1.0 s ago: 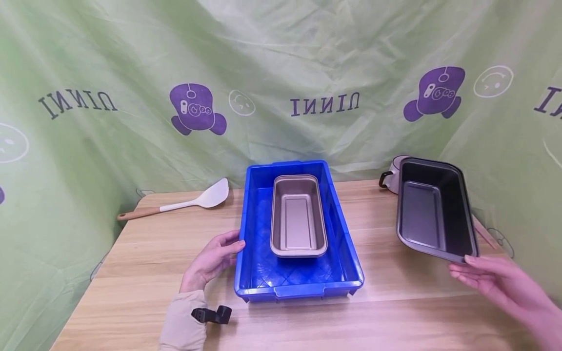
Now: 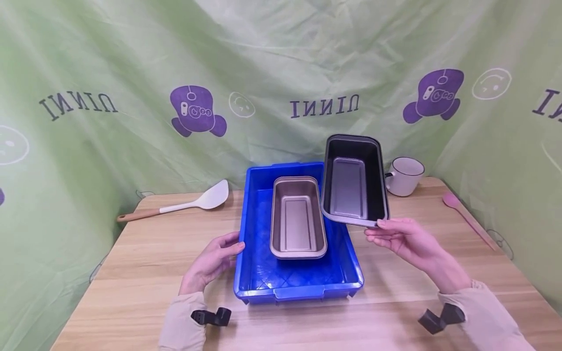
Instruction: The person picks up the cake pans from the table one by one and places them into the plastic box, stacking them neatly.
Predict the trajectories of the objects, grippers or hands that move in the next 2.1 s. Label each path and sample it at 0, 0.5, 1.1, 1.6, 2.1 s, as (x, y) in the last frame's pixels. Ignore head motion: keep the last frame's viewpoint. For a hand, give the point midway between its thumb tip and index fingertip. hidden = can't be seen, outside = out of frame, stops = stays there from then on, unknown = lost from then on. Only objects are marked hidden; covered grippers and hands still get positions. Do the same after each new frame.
black loaf pan: (355, 180) (329, 176) (309, 194) (301, 207) (299, 210)
right hand: (379, 228) (351, 219) (332, 231) (322, 240) (321, 244)

